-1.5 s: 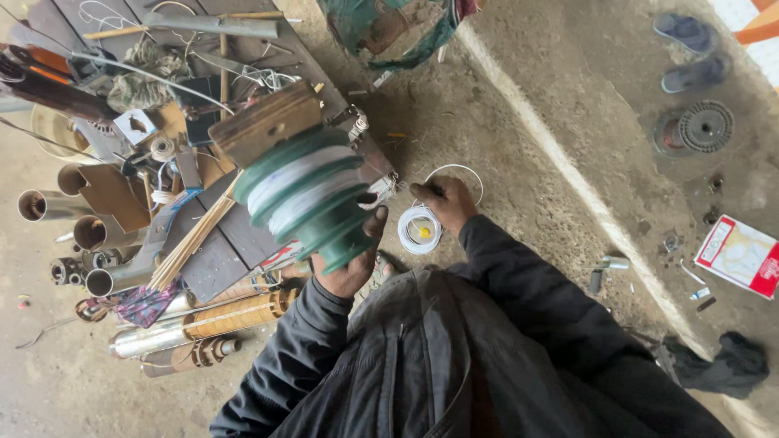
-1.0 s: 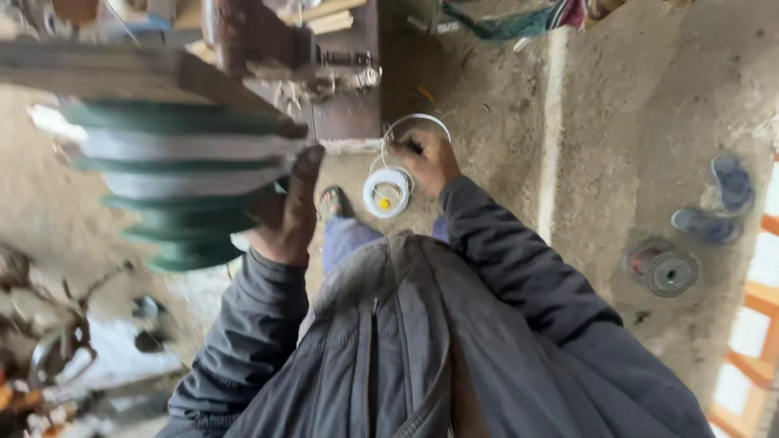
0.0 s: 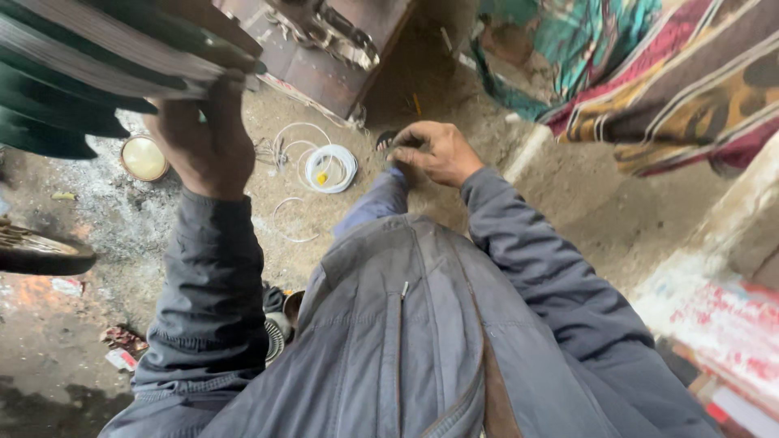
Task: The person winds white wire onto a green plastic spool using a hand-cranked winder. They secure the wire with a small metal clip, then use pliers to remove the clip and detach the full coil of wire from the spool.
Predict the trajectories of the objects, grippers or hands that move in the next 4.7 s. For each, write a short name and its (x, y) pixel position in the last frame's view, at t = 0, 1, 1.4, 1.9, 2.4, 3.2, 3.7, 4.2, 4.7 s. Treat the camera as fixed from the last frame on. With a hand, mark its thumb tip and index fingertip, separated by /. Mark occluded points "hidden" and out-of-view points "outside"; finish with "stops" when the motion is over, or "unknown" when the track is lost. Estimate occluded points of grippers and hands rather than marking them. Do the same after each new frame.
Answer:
green stepped spool with white wire on wooden arm: (85, 61) (63, 32) (133, 39) (127, 24) (122, 52) (169, 44) (170, 38) (175, 41) (126, 65)
left hand: (237, 70)/(224, 61) (227, 45)/(198, 58) (219, 56)/(201, 58) (220, 45)/(215, 42) (219, 55)/(210, 51) (217, 58)/(220, 59) (220, 51)/(218, 58) (223, 58)/(210, 65) (223, 40)/(220, 55)
right hand: (395, 153)/(397, 142) (400, 52)/(378, 43) outside outside outside outside outside outside outside

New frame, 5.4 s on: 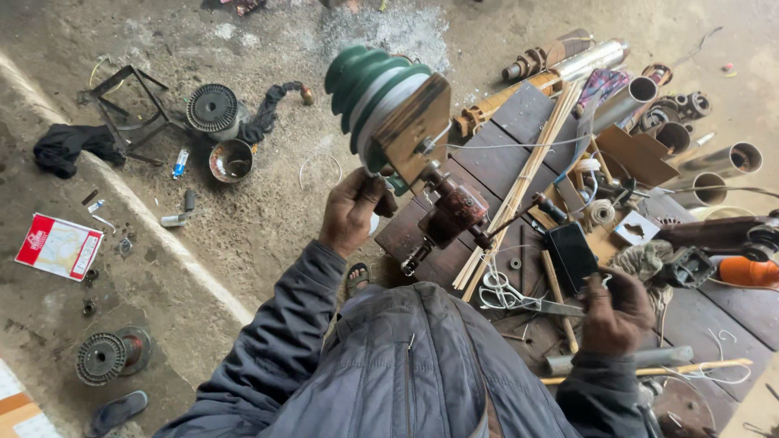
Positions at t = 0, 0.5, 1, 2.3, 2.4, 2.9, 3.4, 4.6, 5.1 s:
green stepped spool with white wire on wooden arm: (383, 112) (418, 117) (432, 121) (427, 122) (427, 121) (439, 106) (444, 101) (415, 114) (429, 117)
short piece of white tie wire: (600, 282) (407, 223) (390, 205) (400, 220) (403, 219) hidden hidden (402, 213) (399, 204)
left hand: (379, 180)/(392, 181) (387, 195)/(399, 181) (390, 198)/(402, 173) (393, 199)/(400, 173) (392, 198)/(399, 171) (407, 186)/(407, 161) (407, 190)/(416, 150) (383, 189)/(399, 173) (369, 173)/(401, 175)
right hand: (595, 275)/(601, 268) (407, 215)/(403, 204) (393, 200)/(401, 196) (400, 227)/(406, 218) (403, 227)/(404, 222) (417, 220)/(422, 215) (434, 209)/(440, 202) (405, 224)/(410, 219) (399, 211)/(404, 210)

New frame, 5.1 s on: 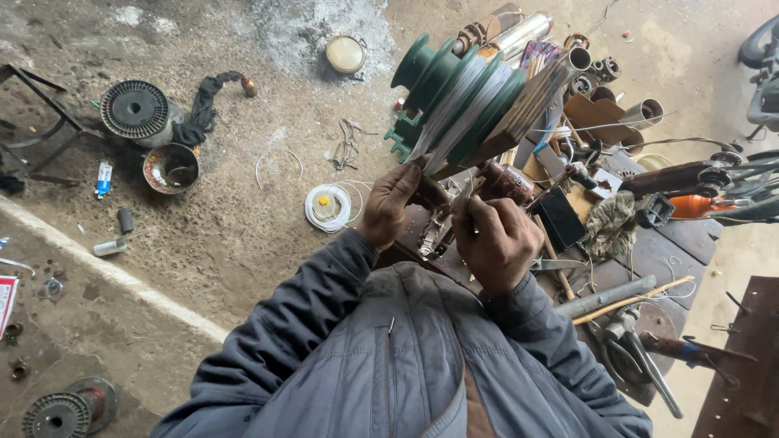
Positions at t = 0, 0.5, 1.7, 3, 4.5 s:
green stepped spool with white wire on wooden arm: (469, 107) (472, 108) (473, 103) (466, 112) (452, 117)
short piece of white tie wire: (460, 197) (442, 176) (422, 169) stops
left hand: (411, 169)/(439, 167) (415, 172)/(436, 158) (410, 153)/(431, 162) (423, 173)/(432, 161) (413, 178)/(423, 169)
right hand: (458, 203)/(470, 203) (454, 198)/(456, 187) (456, 180)/(445, 162) (419, 192)/(431, 170) (424, 193)/(427, 173)

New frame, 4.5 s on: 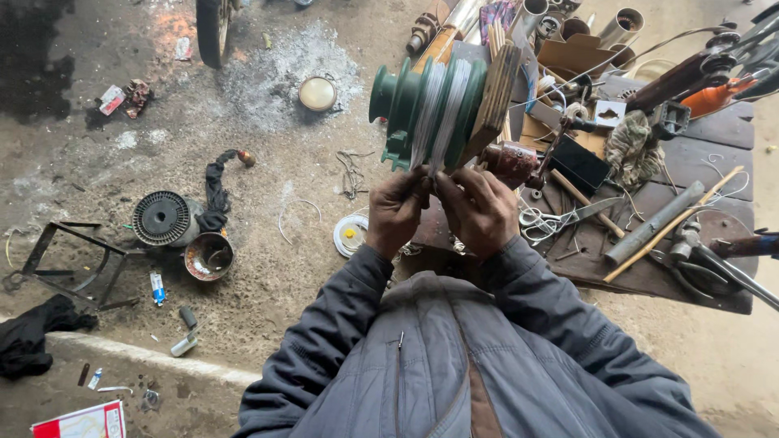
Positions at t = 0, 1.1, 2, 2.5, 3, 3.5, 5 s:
green stepped spool with white wire on wooden arm: (441, 112) (416, 134) stops
left hand: (427, 182)/(432, 170) (365, 231)/(370, 221) (422, 257)/(421, 253) (435, 256)/(433, 252) (429, 262)/(428, 259) (451, 249)/(449, 243) (436, 279)/(433, 273)
right hand: (444, 192)/(439, 173) (500, 261)/(504, 258) (583, 242)/(593, 243) (631, 228)/(645, 223) (635, 232)/(639, 219) (631, 222)/(637, 211) (627, 205)/(639, 193)

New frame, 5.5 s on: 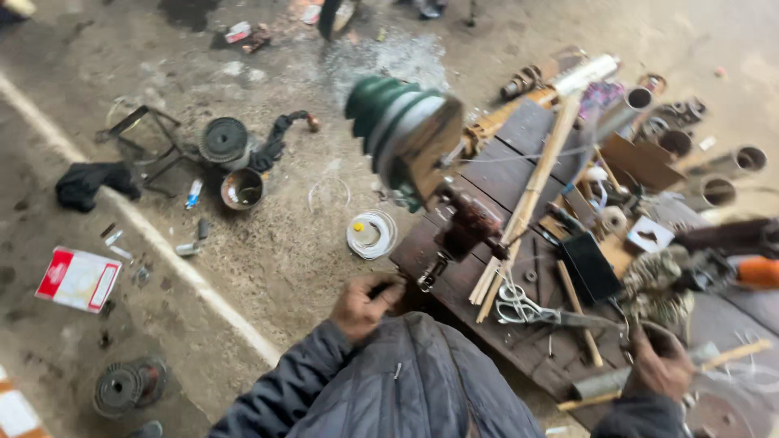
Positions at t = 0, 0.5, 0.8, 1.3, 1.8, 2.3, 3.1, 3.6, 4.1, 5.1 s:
green stepped spool with white wire on wooden arm: (399, 131) (399, 131) (399, 131) (399, 131) (399, 131) (399, 131) (399, 131) (399, 131) (399, 131) (413, 149)
short piece of white tie wire: (628, 324) hidden hidden hidden (297, 309) (344, 298) (356, 275) (330, 259) (367, 250) (386, 205)
left hand: (397, 289)/(402, 284) (417, 303)/(421, 294) (360, 301)/(369, 290) (280, 293)/(292, 279) (280, 298)/(285, 290) (331, 295)/(337, 287) (351, 282)/(354, 278) (325, 250)/(328, 244) (351, 191)/(366, 146) (375, 199)/(397, 193)
right hand: (634, 313)/(635, 313) (445, 279)/(451, 266) (405, 265)/(405, 253) (304, 292)/(294, 276) (294, 320)/(295, 307) (340, 295)/(342, 288) (357, 292)/(364, 284) (322, 270)/(327, 261) (346, 244)/(352, 239) (358, 214)/(369, 211)

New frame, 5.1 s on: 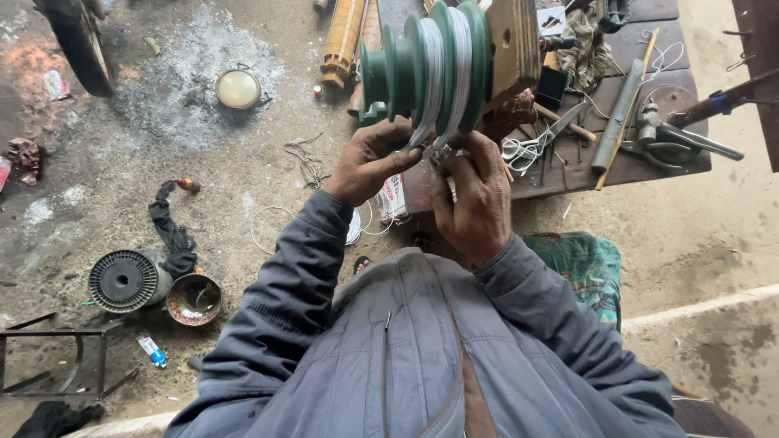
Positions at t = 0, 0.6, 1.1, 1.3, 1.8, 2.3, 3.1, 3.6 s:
green stepped spool with white wire on wooden arm: (441, 71) (449, 61) (456, 55) (453, 57) (431, 66) (414, 63) (425, 61) (424, 62)
short piece of white tie wire: (433, 151) (420, 149) (411, 143) (407, 144) (410, 140) (395, 136) (410, 138) (409, 137)
left hand: (416, 156)/(425, 135) (412, 130)/(429, 107) (423, 143)/(423, 117) (419, 140)/(422, 116) (407, 138)/(403, 133) (388, 128)/(385, 146) (401, 145)/(399, 129) (397, 127)/(401, 142)
right hand: (436, 176)/(442, 164) (433, 152)/(441, 143) (423, 139)/(432, 135) (424, 153)/(435, 141) (418, 148)/(433, 127) (405, 136)/(419, 115) (419, 134)/(430, 116) (420, 135)/(431, 113)

